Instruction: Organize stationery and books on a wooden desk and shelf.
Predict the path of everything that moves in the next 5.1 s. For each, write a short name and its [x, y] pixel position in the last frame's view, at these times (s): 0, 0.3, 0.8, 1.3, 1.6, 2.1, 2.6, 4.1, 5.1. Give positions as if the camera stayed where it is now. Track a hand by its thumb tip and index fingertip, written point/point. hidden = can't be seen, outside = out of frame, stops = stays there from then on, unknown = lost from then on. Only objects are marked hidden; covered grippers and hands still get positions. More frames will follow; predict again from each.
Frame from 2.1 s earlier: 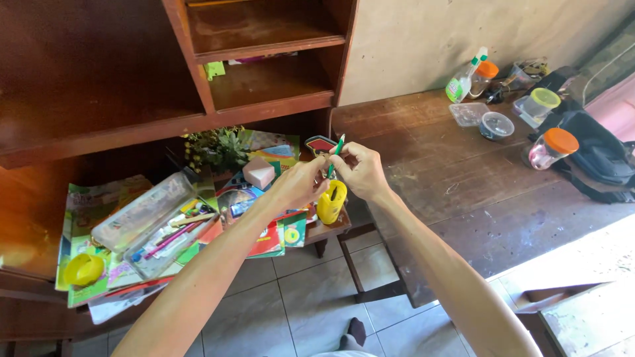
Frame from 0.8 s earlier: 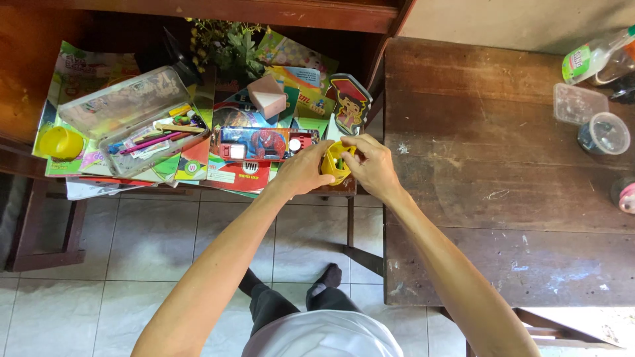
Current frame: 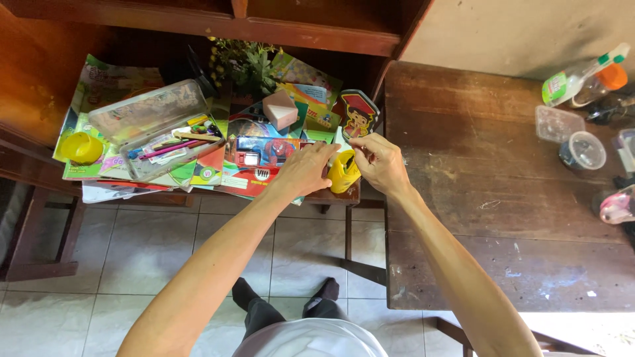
pink pen: [169, 150] [169, 150] [169, 150] [169, 150] [168, 149] [168, 144] [158, 143] [332, 179] hidden
left hand: [329, 184]/[337, 144] [295, 179]/[300, 146] [162, 190]/[161, 171] [141, 168]/[143, 172] [149, 159]/[151, 160] [150, 149]/[154, 152] [139, 156]/[138, 152] [309, 197]/[316, 185] [346, 176]/[348, 147]
right hand: [358, 150]/[353, 140] [318, 144]/[312, 134] [182, 161]/[178, 152] [184, 158]/[187, 154] [182, 152]/[186, 149] [182, 145]/[184, 141] [173, 150]/[175, 147] [328, 179]/[334, 172] [355, 160]/[356, 150]

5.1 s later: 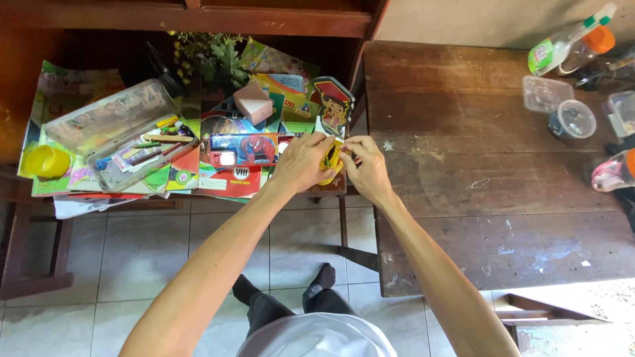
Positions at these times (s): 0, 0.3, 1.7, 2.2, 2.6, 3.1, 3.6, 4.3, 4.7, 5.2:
yellow tube container: [331, 162] [332, 160] [344, 167] stops
clear plastic pencil case: [123, 136] [123, 136] [123, 136] [120, 138] [117, 142] [123, 141] [121, 149] [151, 152] [150, 141] [144, 138]
left hand: [334, 172]/[334, 142] [332, 172]/[331, 135] [108, 201]/[104, 181] [90, 163]/[81, 147] [79, 134]/[59, 99] [81, 124]/[74, 104] [97, 157]/[90, 126] [128, 188]/[116, 143] [123, 169]/[117, 127] [119, 169]/[117, 126]
right hand: [342, 154]/[343, 144] [343, 151]/[342, 139] [159, 173]/[153, 167] [133, 149]/[125, 136] [114, 113]/[86, 86] [117, 105]/[111, 97] [124, 137]/[119, 124] [175, 170]/[153, 140] [180, 154]/[160, 117] [177, 152]/[154, 109]

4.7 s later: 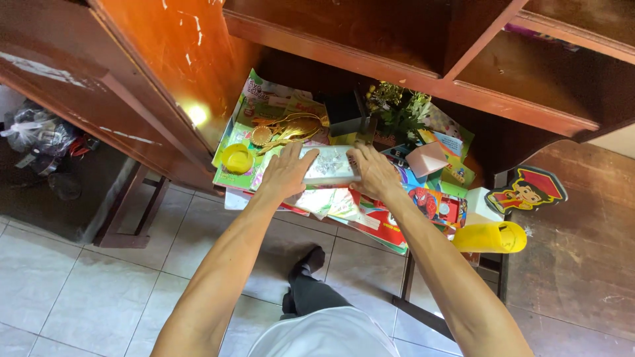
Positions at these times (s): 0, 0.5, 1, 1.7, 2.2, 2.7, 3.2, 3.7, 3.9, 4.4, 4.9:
yellow tube lid: [236, 159] [236, 159] [236, 159] [236, 159] [237, 161] [239, 164] [238, 164] [296, 164] [341, 170] [458, 187] [531, 205]
left hand: [302, 187]/[315, 150] [300, 186]/[314, 149] [304, 184]/[315, 155] [297, 192]/[293, 154] [228, 177]/[222, 156] [224, 177]/[220, 174] [221, 186]/[212, 179] [287, 194]/[278, 183] [334, 201]/[327, 175] [461, 205]/[461, 200] [567, 211]/[571, 208]
right hand: [352, 187]/[351, 151] [352, 185]/[349, 142] [334, 188]/[351, 153] [322, 193]/[335, 151] [249, 171]/[237, 140] [240, 175]/[240, 168] [235, 183]/[242, 169] [300, 194]/[305, 186] [347, 205]/[355, 200] [479, 233]/[494, 228] [573, 260]/[576, 254]

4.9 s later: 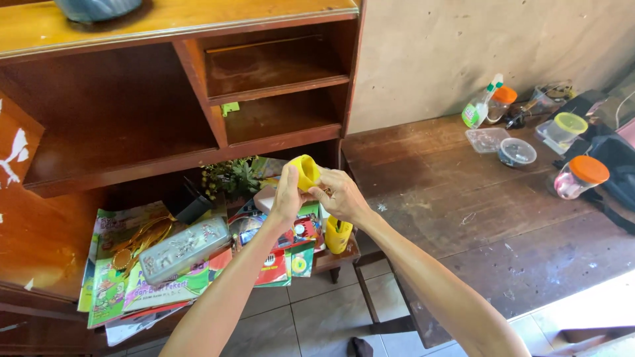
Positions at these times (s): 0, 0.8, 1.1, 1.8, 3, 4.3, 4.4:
yellow tube container: [337, 235] [337, 235] [337, 235] [337, 235] [329, 219] stops
yellow tube lid: [305, 173] [328, 203] [327, 201] [336, 192] [328, 205] [332, 209] [332, 210]
left hand: [289, 167]/[306, 162] [333, 216]/[336, 186] [330, 214]/[335, 184] [337, 181]/[334, 176] [328, 197]/[325, 194] [331, 216]/[327, 201] [333, 222]/[326, 201]
right hand: [311, 191]/[315, 187] [352, 207]/[348, 198] [353, 205]/[351, 193] [347, 179]/[345, 189] [335, 198]/[337, 205] [332, 224]/[339, 200] [329, 227]/[339, 200]

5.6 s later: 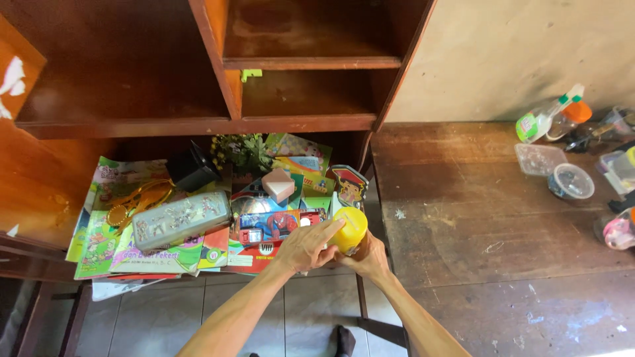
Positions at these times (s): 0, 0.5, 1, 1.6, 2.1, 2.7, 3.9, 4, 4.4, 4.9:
yellow tube container: [348, 238] [341, 207] [272, 191] [173, 196] [128, 133] [56, 117] outside outside outside outside
yellow tube lid: [349, 223] [340, 199] [231, 183] [25, 169] outside outside outside outside outside outside
left hand: [334, 249]/[341, 220] [325, 221]/[324, 181] [285, 222]/[239, 135] [154, 210]/[147, 168] [119, 154]/[99, 120] [6, 140]/outside outside outside outside outside
right hand: [336, 255]/[349, 225] [323, 232]/[342, 190] [271, 227]/[292, 171] [147, 244]/[167, 189] [115, 177]/[113, 108] [45, 169]/[41, 114] outside outside outside outside

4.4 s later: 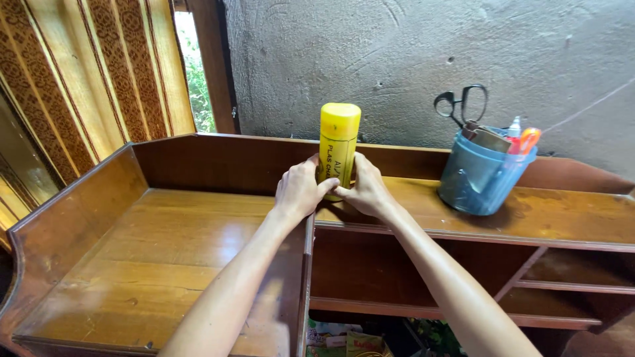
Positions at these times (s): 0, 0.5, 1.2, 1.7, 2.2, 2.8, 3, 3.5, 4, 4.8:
yellow tube container: [336, 154] [339, 141] [340, 135] [339, 134] [335, 139] [335, 139] [335, 139] hidden hidden hidden
yellow tube lid: [340, 119] [342, 108] [339, 102] [339, 104] [336, 107] hidden hidden hidden hidden hidden
left hand: [337, 180]/[324, 156] [328, 174]/[318, 155] [323, 166]/[316, 166] [322, 164]/[317, 167] [321, 193]/[313, 192] [329, 255]/[319, 219] [327, 265]/[320, 247] outside/[394, 343] outside outside
right hand: [333, 185]/[344, 157] [335, 180]/[339, 157] [335, 177]/[340, 162] [335, 178]/[342, 164] [334, 196]/[344, 183] [341, 270]/[345, 241] [361, 316]/[363, 285] outside/[430, 338] outside outside

